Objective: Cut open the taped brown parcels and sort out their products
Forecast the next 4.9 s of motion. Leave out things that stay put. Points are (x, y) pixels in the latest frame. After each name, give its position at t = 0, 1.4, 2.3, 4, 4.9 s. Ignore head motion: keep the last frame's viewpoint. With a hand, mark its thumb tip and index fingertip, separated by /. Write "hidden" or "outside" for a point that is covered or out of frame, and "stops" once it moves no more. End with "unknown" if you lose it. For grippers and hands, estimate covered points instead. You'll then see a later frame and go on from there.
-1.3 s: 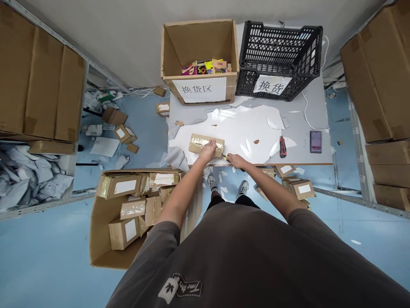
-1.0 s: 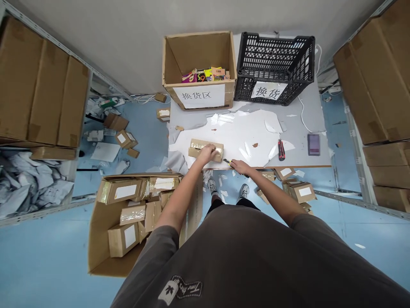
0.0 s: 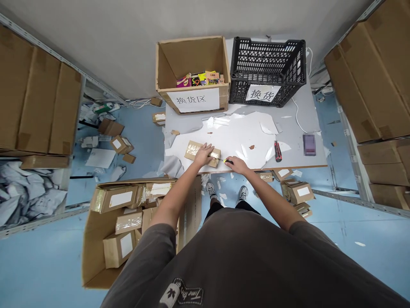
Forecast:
small taped brown cardboard parcel: (202, 154) (202, 158) (202, 158) (210, 156) (211, 155)
yellow and black utility knife: (230, 162) (227, 158) (227, 156) (226, 149) (228, 161)
left hand: (213, 158)/(214, 148) (212, 159)/(214, 155) (212, 158)/(214, 156) (212, 167)/(203, 160) (208, 168)/(200, 161)
right hand: (226, 162)/(226, 161) (225, 161)/(223, 158) (224, 159)/(223, 156) (215, 148)/(222, 147) (219, 162)/(223, 159)

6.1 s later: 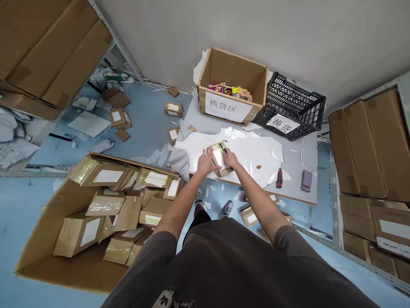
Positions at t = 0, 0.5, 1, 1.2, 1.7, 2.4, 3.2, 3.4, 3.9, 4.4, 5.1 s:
yellow and black utility knife: (225, 151) (222, 150) (219, 150) (218, 148) (226, 162) (236, 174) (238, 176) (237, 174) (238, 177) (242, 181) (243, 173)
right hand: (223, 153)/(223, 153) (221, 150)/(222, 150) (218, 155)/(221, 150) (220, 157)/(221, 151) (227, 170)/(228, 166) (236, 185)/(235, 180) (237, 174)/(235, 178) (236, 173)/(235, 176) (234, 174)/(234, 179) (241, 176)/(239, 182) (238, 173)/(238, 172)

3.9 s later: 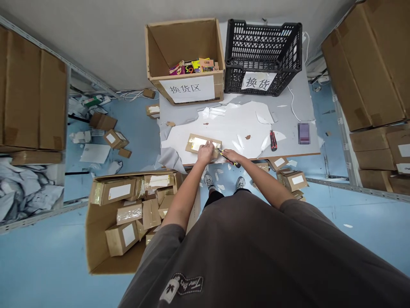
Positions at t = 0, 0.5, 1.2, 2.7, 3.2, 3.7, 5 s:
yellow and black utility knife: (225, 156) (230, 158) (230, 150) (232, 143) (226, 142) (219, 142) (226, 150)
left hand: (211, 158)/(214, 144) (210, 151)/(214, 141) (213, 148)/(213, 142) (213, 149)/(214, 143) (197, 149)/(197, 139) (200, 151)/(198, 142) (212, 157)/(213, 147)
right hand: (220, 154)/(222, 159) (228, 154)/(228, 160) (225, 152)/(226, 150) (228, 146)/(229, 145) unknown

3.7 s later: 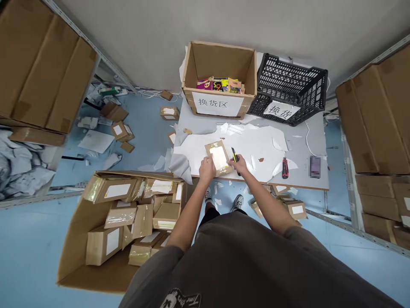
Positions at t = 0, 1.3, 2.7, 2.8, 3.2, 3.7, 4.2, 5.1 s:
yellow and black utility knife: (236, 159) (242, 169) (248, 185) (250, 182) (248, 173) (245, 165) stops
left hand: (215, 164)/(214, 154) (226, 172)/(228, 163) (228, 166)/(229, 158) (227, 166)/(229, 157) (227, 164)/(228, 153) (226, 167)/(227, 157) (226, 166)/(226, 158) (225, 162)/(225, 157)
right hand: (226, 159)/(232, 158) (239, 168)/(240, 171) (237, 176)/(243, 182) (240, 175)/(245, 181) (241, 168)/(241, 172) (238, 166)/(238, 164) stops

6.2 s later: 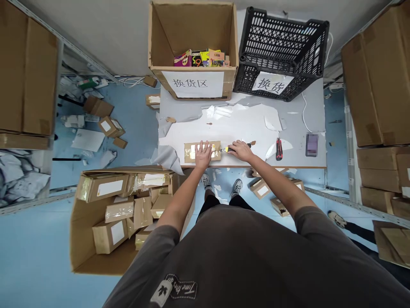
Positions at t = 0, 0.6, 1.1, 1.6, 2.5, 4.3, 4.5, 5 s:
small taped brown cardboard parcel: (202, 151) (203, 150) (203, 151) (203, 151) (189, 152) hidden (184, 147) (186, 147)
yellow and black utility knife: (233, 149) (230, 147) (238, 148) (250, 151) stops
green product carton: hidden hidden hidden hidden (195, 150) (194, 141) stops
left hand: (212, 149)/(213, 144) (212, 149)/(212, 144) (213, 149)/(213, 144) (214, 148)/(211, 142) (188, 144)/(191, 143) unknown
right hand: (226, 151)/(226, 148) (226, 151)/(226, 147) (234, 149)/(235, 147) (242, 146)/(242, 148) (202, 142)/(206, 135) (191, 148)/(201, 140) (192, 148)/(200, 142) (193, 148)/(202, 139)

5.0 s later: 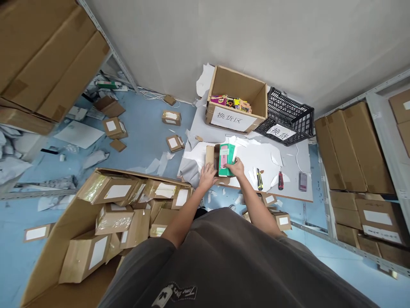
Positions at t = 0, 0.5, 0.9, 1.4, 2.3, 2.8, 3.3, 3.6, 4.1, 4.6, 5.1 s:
small taped brown cardboard parcel: (221, 163) (217, 159) (234, 156) stops
green product carton: (226, 160) (249, 164) (251, 166) (249, 169) (247, 165) (247, 163) (248, 165) stops
pink bottle with shiny cap: hidden hidden hidden hidden hidden hidden hidden (245, 167) (244, 166) (247, 167) (259, 162)
left hand: (218, 179)/(218, 174) (213, 174)/(214, 169) (250, 177)/(245, 166) (244, 170)/(250, 166) (246, 159)/(245, 155) (243, 163)/(247, 162) (246, 164)/(247, 163) (244, 162)/(246, 161) (241, 174)/(246, 162) (243, 173)/(246, 163) (249, 174)/(248, 161)
right hand: (224, 165)/(231, 159) (249, 168)/(249, 166) (249, 167)/(246, 169) (246, 176)/(248, 163) (243, 172)/(246, 162) (243, 167)/(246, 160) (244, 166)/(247, 161) (251, 168)/(250, 162) (243, 172)/(244, 165) (246, 172)/(247, 166) (260, 164)/(264, 160)

